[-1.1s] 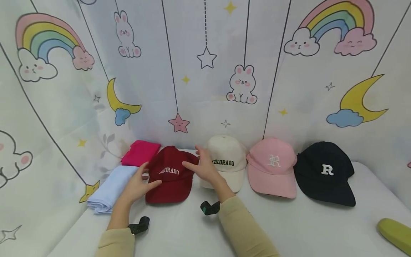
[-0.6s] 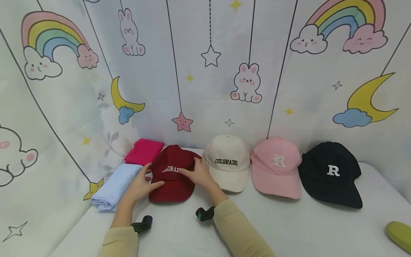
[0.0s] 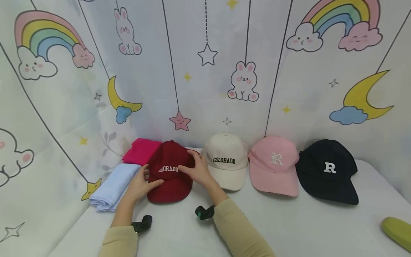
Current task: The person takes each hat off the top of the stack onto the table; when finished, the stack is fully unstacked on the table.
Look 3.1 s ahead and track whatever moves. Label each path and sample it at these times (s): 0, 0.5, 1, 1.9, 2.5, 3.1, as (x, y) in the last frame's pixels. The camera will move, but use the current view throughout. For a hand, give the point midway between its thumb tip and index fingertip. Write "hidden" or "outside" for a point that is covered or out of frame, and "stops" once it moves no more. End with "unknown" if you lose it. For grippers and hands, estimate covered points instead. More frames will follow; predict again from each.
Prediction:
dark red Colorado cap: (170, 172) (171, 169) (173, 166) (177, 165) (179, 162) (179, 162)
left hand: (156, 173) (157, 170) (158, 166) (163, 166) (166, 163) (166, 156)
right hand: (184, 159) (184, 157) (188, 156) (191, 159) (193, 158) (195, 147)

